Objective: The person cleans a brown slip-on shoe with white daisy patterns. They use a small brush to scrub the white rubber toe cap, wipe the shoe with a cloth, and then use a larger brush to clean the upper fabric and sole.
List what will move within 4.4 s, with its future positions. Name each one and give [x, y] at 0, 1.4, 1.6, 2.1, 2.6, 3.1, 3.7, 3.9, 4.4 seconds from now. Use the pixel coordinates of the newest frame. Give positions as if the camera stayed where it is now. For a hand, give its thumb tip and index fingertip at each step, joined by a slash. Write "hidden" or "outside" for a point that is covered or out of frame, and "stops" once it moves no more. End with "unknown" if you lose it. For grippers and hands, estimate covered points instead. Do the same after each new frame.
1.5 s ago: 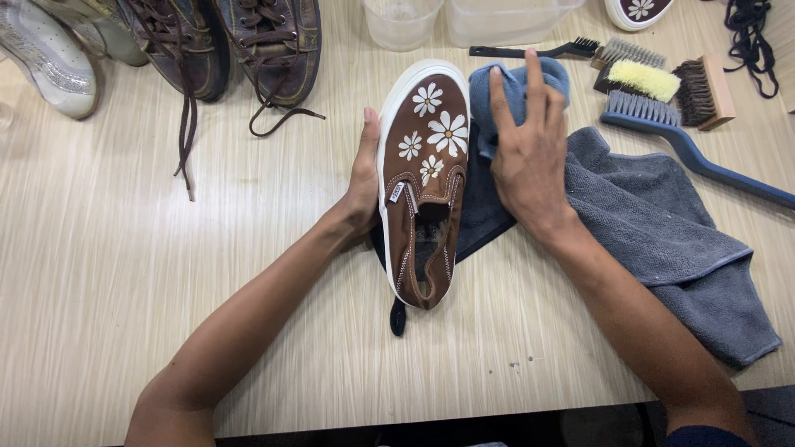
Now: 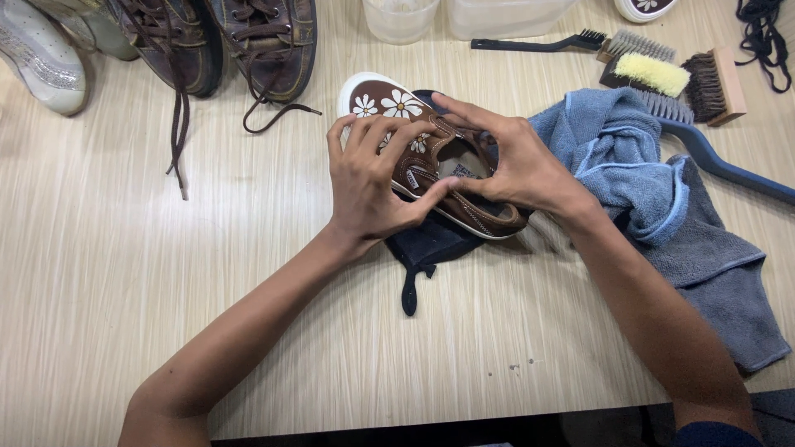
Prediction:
brown slip-on shoe with white daisies: [432, 159] [414, 147] [412, 146] [412, 133] [409, 132] [396, 122] stops
long-handled blue brush: [702, 149] [702, 149] [702, 149] [709, 152] outside outside outside outside [608, 1]
left hand: [449, 180]/[434, 128] [395, 112]/[405, 104] [455, 171]/[446, 131] [478, 170]/[446, 138] [469, 175]/[442, 130] [461, 153]/[430, 115] [455, 150]/[425, 119] [456, 151]/[425, 116] [459, 152]/[422, 71]
right hand: [437, 185]/[430, 91] [539, 97]/[544, 109] [608, 88]/[612, 52] [654, 138]/[669, 119] outside [508, 3]/outside outside outside [519, 2]/outside

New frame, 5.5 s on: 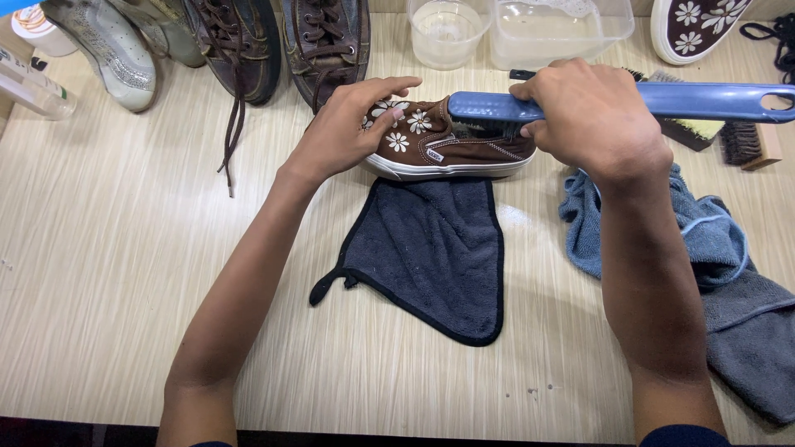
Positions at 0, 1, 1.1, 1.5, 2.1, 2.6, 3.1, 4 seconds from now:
brown slip-on shoe with white daisies: [437, 140] [444, 148] [445, 148] [458, 150] [441, 172] [465, 174] [451, 147] [469, 130]
long-handled blue brush: [621, 103] [616, 89] [601, 110] [562, 118] stops
left hand: [401, 112]/[419, 82] [426, 190]/[461, 114] [432, 191]/[460, 116] [467, 204]/[463, 102] [434, 157]/[445, 135] [458, 173]/[466, 140] [463, 129]/[437, 138] [458, 118]/[462, 112]
right hand: [526, 131]/[514, 95] [574, 108]/[570, 72] [561, 123]/[552, 97] [526, 128]/[522, 102] [489, 186]/[486, 164] [518, 144]/[499, 144] [502, 173]/[483, 121] [543, 91]/[543, 50]

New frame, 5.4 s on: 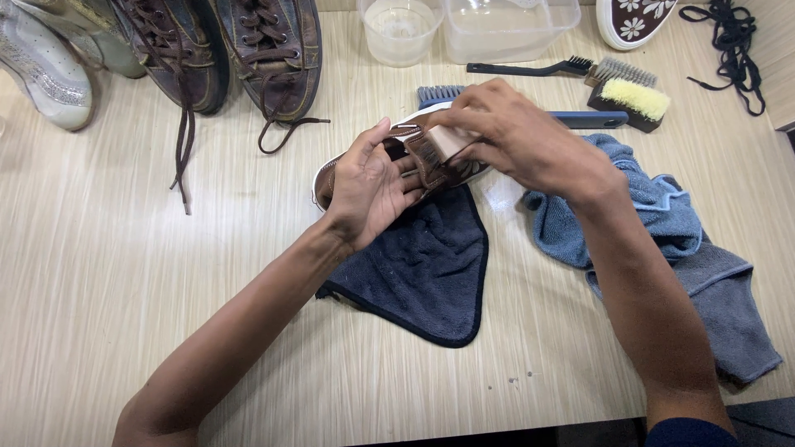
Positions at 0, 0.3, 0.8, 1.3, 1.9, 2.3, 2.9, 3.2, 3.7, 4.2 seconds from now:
brown slip-on shoe with white daisies: [416, 159] [421, 157] [420, 158] [413, 153] [410, 151] [411, 145] [409, 149] [411, 145] [407, 142] [415, 149]
wooden brush with dark bristles: [441, 151] [455, 133] [463, 122] [466, 115] [445, 132] [430, 137] [460, 109] [506, 74] [580, 107] [617, 126]
left hand: [385, 123]/[430, 124] [385, 134]/[445, 135] [388, 145]/[455, 148] [400, 158]/[419, 142] [391, 155]/[432, 146] [404, 160]/[404, 131] [374, 166]/[436, 148] [344, 145]/[427, 128] [321, 95]/[424, 105] [347, 88]/[436, 121]
right hand: [466, 147]/[439, 113] [472, 142]/[446, 105] [487, 124]/[462, 97] [462, 133]/[454, 87] [457, 134]/[435, 102] [416, 156]/[419, 116] [451, 128]/[432, 93] [490, 95]/[476, 60] [563, 94]/[572, 88] [629, 58]/[639, 49]

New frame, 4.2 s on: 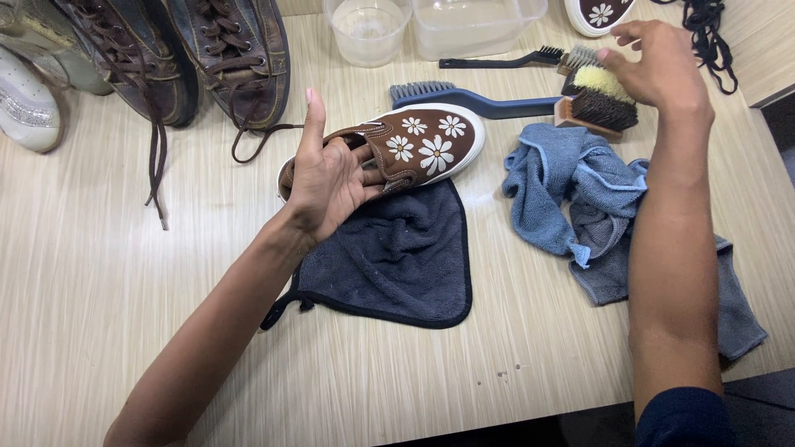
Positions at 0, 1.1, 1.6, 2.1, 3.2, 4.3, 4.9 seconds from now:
brown slip-on shoe with white daisies: [385, 151] [372, 157] [373, 157] [369, 156] [381, 154] [389, 153] [396, 149]
small wooden brush with grey bristles: [581, 60] [414, 107] [442, 102] [434, 117] [407, 154] [432, 174] [469, 127]
left hand: [308, 95]/[406, 121] [311, 98]/[398, 122] [291, 94]/[399, 119] [277, 93]/[397, 115] [303, 151]/[403, 136] [302, 173]/[384, 143] [376, 169]/[382, 201]
right hand: [599, 46]/[609, 36] [401, 130]/[409, 89] [448, 115]/[425, 98] [451, 129]/[434, 105] [381, 168]/[411, 147] [439, 162]/[444, 151] [476, 115]/[491, 110]

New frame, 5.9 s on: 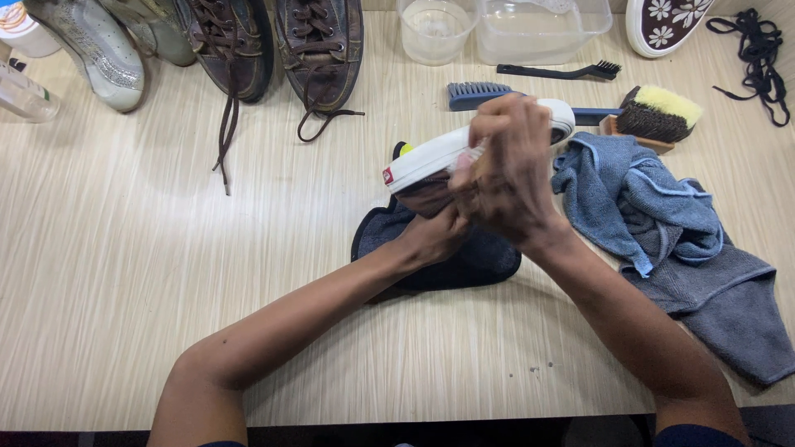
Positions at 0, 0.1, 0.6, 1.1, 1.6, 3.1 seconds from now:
brown slip-on shoe with white daisies: [475, 155] [472, 159] [463, 152] [460, 143] [378, 90] [508, 152]
small wooden brush with grey bristles: [482, 155] [487, 139] [506, 141] [556, 114] [597, 115] [602, 132]
left hand: [462, 192]/[462, 179] [474, 200]/[479, 194] [465, 173]/[483, 158] [447, 160]/[463, 164] [445, 134]/[419, 152] [490, 221]/[487, 207]
right hand: [481, 145]/[494, 136] [486, 139]/[495, 124] [509, 135]/[516, 127] [543, 109]/[573, 97] [602, 109]/[614, 105] [621, 119]/[586, 115]

